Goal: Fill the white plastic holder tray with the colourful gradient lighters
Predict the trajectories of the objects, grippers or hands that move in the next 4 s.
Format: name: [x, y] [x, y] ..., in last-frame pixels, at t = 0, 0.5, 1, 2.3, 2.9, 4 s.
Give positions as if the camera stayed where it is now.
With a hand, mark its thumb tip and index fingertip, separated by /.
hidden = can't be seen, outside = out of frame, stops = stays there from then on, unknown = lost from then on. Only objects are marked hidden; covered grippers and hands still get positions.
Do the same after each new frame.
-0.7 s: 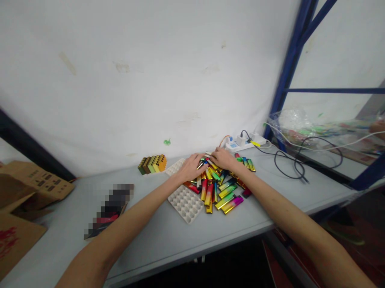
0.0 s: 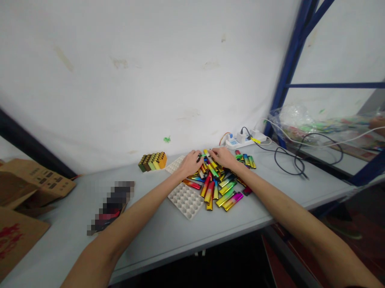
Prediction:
pile of colourful gradient lighters: [220, 180] [220, 180] [220, 178] [216, 173] [212, 174] [213, 170]
left hand: [203, 157]/[203, 156] [205, 157]/[206, 156] [209, 159]/[209, 154] [209, 156]/[211, 157] [165, 219]/[172, 200] [187, 203]/[187, 191]
right hand: [208, 151]/[211, 157] [211, 143]/[210, 151] [235, 208]/[225, 178] [212, 178]/[206, 166] [208, 217]/[202, 198] [189, 160]/[190, 146]

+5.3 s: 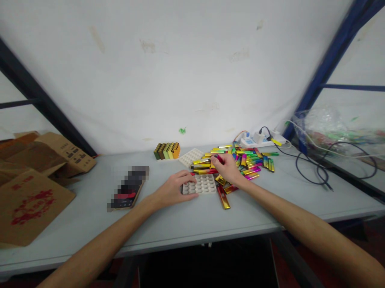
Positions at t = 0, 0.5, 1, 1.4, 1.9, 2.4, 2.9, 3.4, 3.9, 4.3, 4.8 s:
magenta and gold lighter: [220, 160] [213, 159] [193, 169] [185, 170] [187, 173] [186, 173] [185, 174] [185, 174] hidden hidden hidden
red and gold lighter: hidden hidden hidden hidden hidden hidden [207, 171] [211, 157] [196, 164] [182, 161] [176, 168]
left hand: [197, 195]/[196, 185] [197, 191]/[195, 182] [191, 172]/[190, 167] [185, 165]/[182, 163] [187, 171]/[186, 167] [188, 175]/[186, 168] [189, 177]/[188, 168] [192, 156]/[193, 153] [200, 169]/[200, 164] [191, 163]/[186, 160] [182, 154]/[177, 175]
right hand: [210, 157]/[220, 166] [205, 159]/[209, 163] [193, 173]/[191, 176] [195, 173]/[195, 171] [196, 185]/[201, 176] [204, 175]/[206, 173] [203, 176]/[207, 174] [203, 160]/[202, 157] [204, 163]/[200, 164] [197, 186]/[196, 175] [198, 198]/[193, 175]

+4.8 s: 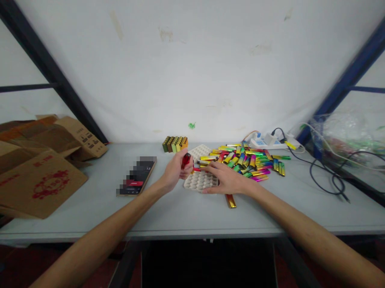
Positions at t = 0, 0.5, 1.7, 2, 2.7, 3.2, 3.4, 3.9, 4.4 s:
red and gold lighter: [185, 161] [188, 162] [191, 169] stops
yellow-gold gradient lighter: hidden hidden hidden hidden hidden [213, 158] [211, 158] [200, 157] [183, 154]
left hand: [192, 148]/[185, 168] [194, 150]/[189, 169] [192, 164]/[193, 162] [192, 165]/[194, 164] [192, 167]/[196, 163] [193, 164]/[195, 159] [189, 154]/[190, 151] [196, 157]/[196, 151] [186, 145]/[188, 145]
right hand: [203, 194]/[199, 170] [203, 194]/[199, 170] [203, 192]/[199, 170] [203, 191]/[199, 170] [213, 167]/[212, 165] [211, 165]/[211, 163] [213, 161]/[212, 158] [203, 166]/[205, 161] [203, 173]/[204, 173]

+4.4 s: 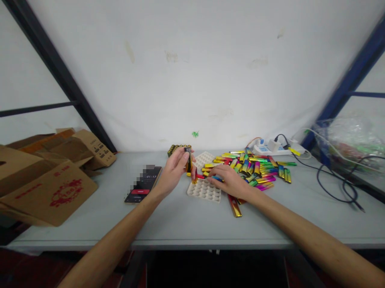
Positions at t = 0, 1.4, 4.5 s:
yellow-gold gradient lighter: [188, 162] [188, 163] [195, 178]
left hand: [191, 154]/[193, 153] [190, 154]/[193, 158] [197, 167]/[196, 162]
right hand: [208, 180]/[209, 180] [205, 192]/[205, 180] [266, 285]/[287, 272]

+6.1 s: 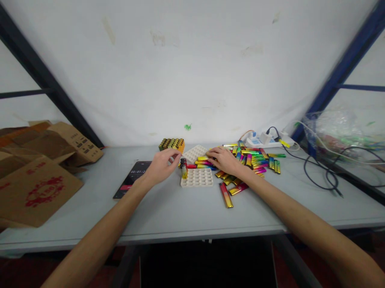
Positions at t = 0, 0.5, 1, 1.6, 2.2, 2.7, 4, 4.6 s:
gold gradient lighter: [210, 155] [205, 148] [196, 159] [182, 153] [175, 154] [175, 159] [179, 171] [180, 174]
left hand: [181, 156]/[182, 159] [182, 153]/[184, 150] [192, 163]/[192, 160] [183, 156]/[184, 150] [183, 152]/[174, 165] [179, 148]/[178, 162] [183, 165]/[184, 161] [180, 172]/[181, 169]
right hand: [209, 159]/[207, 157] [210, 151]/[209, 153] [204, 162]/[203, 157] [208, 160]/[211, 162] [212, 156]/[226, 165] [209, 159]/[222, 168] [207, 161]/[219, 171] [210, 157]/[222, 168]

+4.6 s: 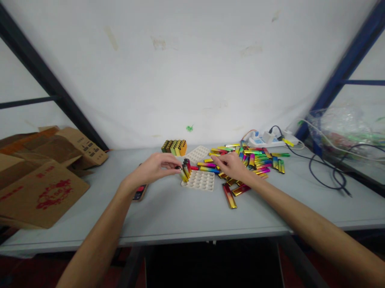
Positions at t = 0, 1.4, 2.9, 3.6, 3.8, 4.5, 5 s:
magenta and gold lighter: hidden [184, 166] [183, 161] [178, 159] [178, 158] [187, 171] [188, 174]
gold-tipped gradient lighter: hidden [217, 159] [208, 160] stops
left hand: [183, 173]/[184, 170] [190, 173]/[191, 164] [193, 158]/[185, 171] [188, 157]/[181, 165] [189, 158]/[180, 155] [190, 163]/[192, 161] [189, 173]/[191, 172]
right hand: [212, 158]/[225, 168] [213, 158]/[214, 161] [211, 160]/[212, 170] [210, 162]/[210, 170] [210, 161]/[210, 171] [209, 164]/[211, 173] [209, 163]/[215, 172]

